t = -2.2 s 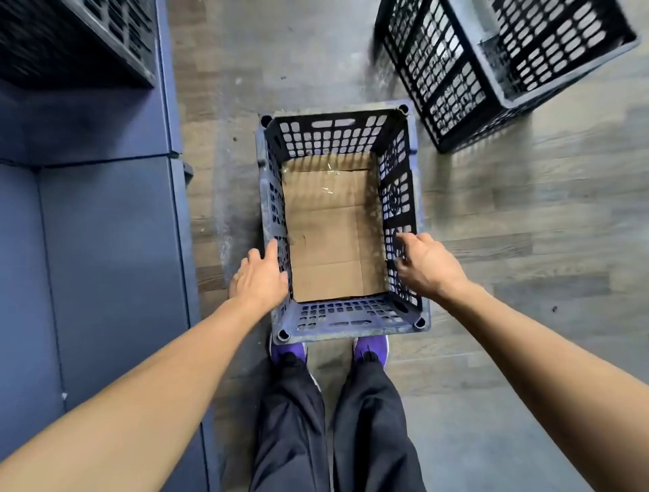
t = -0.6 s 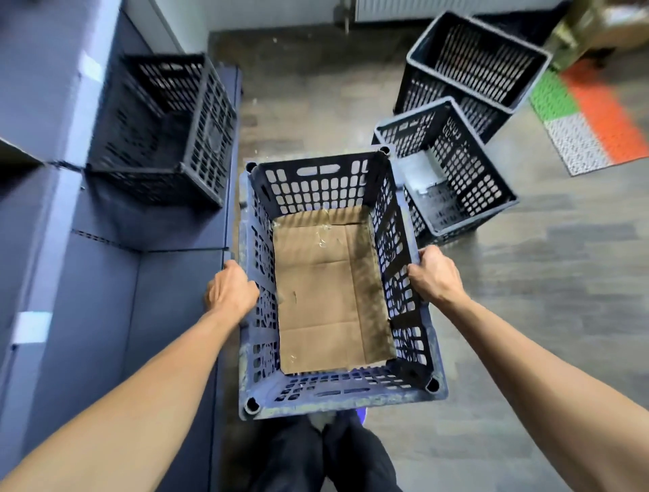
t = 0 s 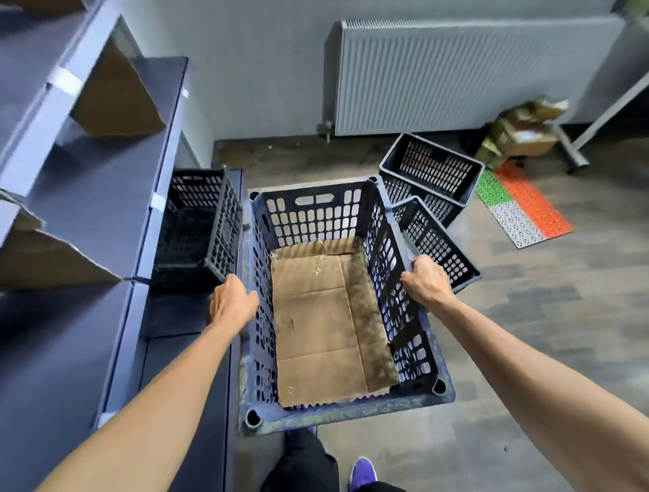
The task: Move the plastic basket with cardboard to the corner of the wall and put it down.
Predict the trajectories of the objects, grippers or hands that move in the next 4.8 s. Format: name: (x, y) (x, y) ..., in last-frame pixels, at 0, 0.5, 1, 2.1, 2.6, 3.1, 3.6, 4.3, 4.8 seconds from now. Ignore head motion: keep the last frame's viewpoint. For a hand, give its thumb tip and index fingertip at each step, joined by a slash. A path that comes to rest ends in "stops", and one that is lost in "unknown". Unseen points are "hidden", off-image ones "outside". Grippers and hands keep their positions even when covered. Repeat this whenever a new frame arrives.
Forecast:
dark blue plastic basket with cardboard: (333, 306) (304, 268) (314, 189) (282, 80) (290, 54) (299, 41) (280, 40) (272, 44) (275, 79)
left hand: (247, 293)/(237, 294) (218, 237)/(205, 247) (233, 168)/(223, 174) (222, 59)/(212, 57) (234, 42)/(227, 36) (249, 43)/(243, 54) (238, 51)/(237, 56) (247, 64)/(248, 68) (262, 103)/(263, 106)
right hand: (413, 277)/(415, 280) (382, 232)/(379, 234) (376, 152)/(378, 158) (336, 53)/(335, 62) (330, 30)/(332, 40) (324, 13)/(329, 16) (300, 15)/(306, 23) (287, 31)/(285, 34) (287, 64)/(282, 64)

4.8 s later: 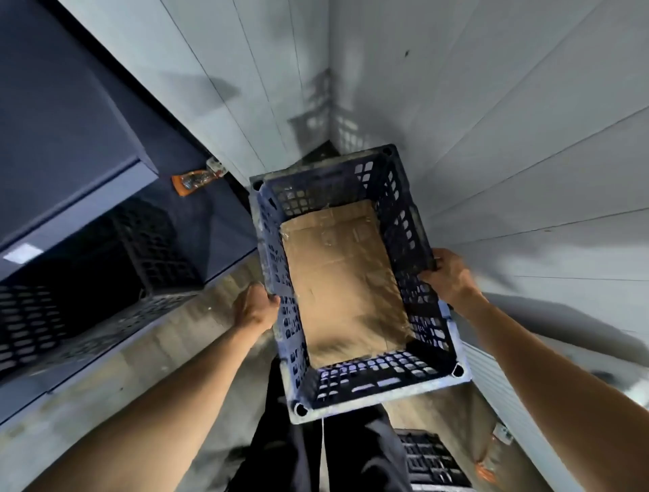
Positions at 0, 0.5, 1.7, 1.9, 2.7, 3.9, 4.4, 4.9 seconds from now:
dark blue plastic basket with cardboard: (350, 284) (349, 273) (347, 244) (350, 244) (359, 229) (364, 243) (362, 243) (365, 230)
left hand: (278, 296)/(268, 305) (295, 283)/(289, 288) (327, 279)/(318, 272) (330, 279)/(322, 263) (322, 288)/(330, 275) (350, 319)/(357, 310) (347, 316)/(354, 307) (341, 352)/(350, 339)
right hand: (419, 276)/(418, 261) (400, 254)/(398, 247) (396, 246)/(400, 234) (390, 268)/(392, 266) (343, 322)/(350, 310) (378, 346)/(376, 342) (376, 350)/(377, 338) (379, 407)/(380, 389)

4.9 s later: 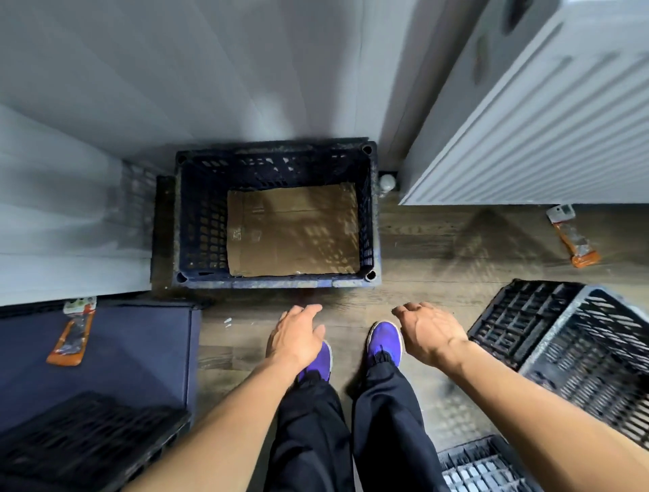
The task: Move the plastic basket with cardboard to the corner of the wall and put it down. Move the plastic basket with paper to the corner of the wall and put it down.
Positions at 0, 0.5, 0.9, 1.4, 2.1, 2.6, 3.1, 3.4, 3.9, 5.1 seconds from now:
dark gray plastic basket with paper: (485, 469) (485, 469) (485, 469) (485, 469) (485, 469) outside outside outside outside outside
left hand: (321, 324)/(320, 302) (362, 407)/(372, 374) outside outside outside outside outside outside outside unknown
right hand: (409, 327)/(396, 310) (434, 424)/(435, 391) outside outside outside outside outside outside outside unknown

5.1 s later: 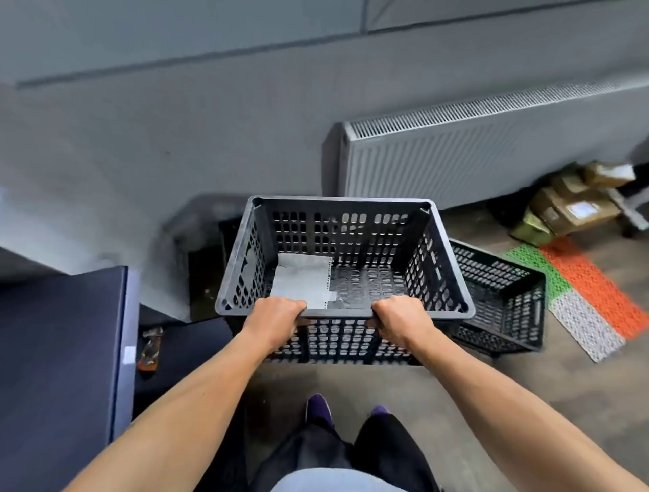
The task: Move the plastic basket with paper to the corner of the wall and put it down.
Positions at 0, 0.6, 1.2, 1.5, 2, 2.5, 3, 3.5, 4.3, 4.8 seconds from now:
dark gray plastic basket with paper: (343, 276) (284, 219) (271, 202) (271, 204) (270, 208) stops
left hand: (296, 315)/(296, 315) (257, 257)/(256, 254) (250, 235)/(251, 230) (244, 247)/(247, 239) (250, 249)/(253, 241) (252, 251)/(256, 243) (253, 251)/(257, 246) (251, 253)/(257, 248) (249, 252)/(258, 247) (269, 250)/(268, 248)
right hand: (367, 317)/(378, 315) (310, 239)/(319, 237) (298, 222)/(299, 221) (300, 231)/(300, 228) (295, 238)/(296, 237) (291, 238)/(293, 239) (300, 239)/(295, 240) (297, 236)/(295, 237) (297, 238)/(297, 237) (323, 233)/(321, 233)

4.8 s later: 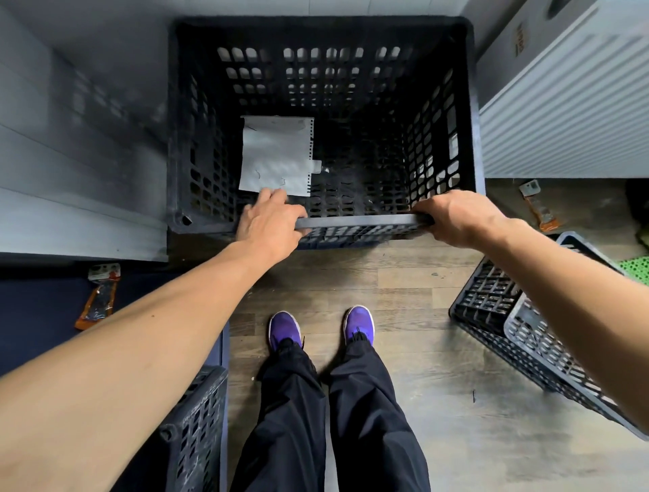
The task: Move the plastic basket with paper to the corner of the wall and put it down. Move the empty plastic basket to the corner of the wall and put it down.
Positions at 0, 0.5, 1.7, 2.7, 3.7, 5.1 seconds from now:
dark gray plastic basket with paper: (324, 132) (331, 139) (321, 140) (318, 138) (319, 137) (226, 134)
left hand: (309, 229)/(307, 221) (337, 225)/(356, 220) (336, 223)/(342, 217) (241, 236)/(234, 216) (349, 247)/(348, 215) (609, 421)/(611, 393)
right hand: (425, 221)/(420, 218) (436, 225)/(418, 210) (419, 223)/(411, 212) (286, 235)/(305, 222) (365, 258)/(363, 219) outside/(644, 426)

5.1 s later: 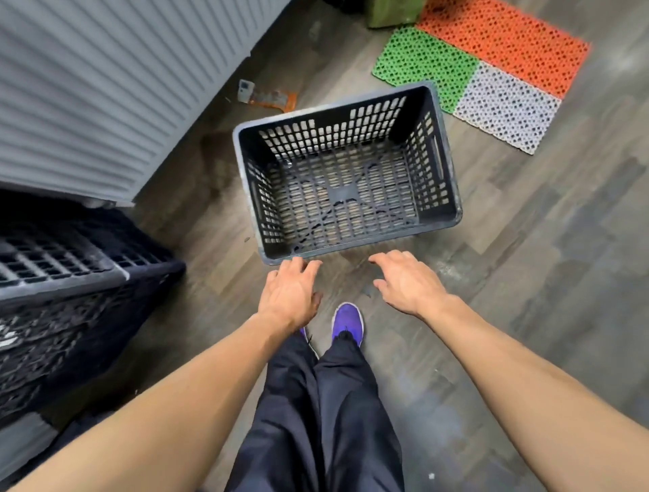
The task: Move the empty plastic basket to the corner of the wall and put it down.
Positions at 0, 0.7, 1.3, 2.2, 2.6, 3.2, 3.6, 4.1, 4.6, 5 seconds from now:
empty black plastic basket: (345, 174) (344, 174) (350, 165) (330, 240) (272, 255) outside outside hidden outside outside
left hand: (321, 290)/(318, 258) (327, 256)/(327, 241) (317, 229)/(314, 227) (282, 297)/(259, 287) (168, 404)/(132, 395) unknown
right hand: (376, 278)/(373, 253) (370, 248)/(363, 230) (368, 217)/(369, 214) (351, 279)/(363, 263) (305, 339)/(315, 313) unknown

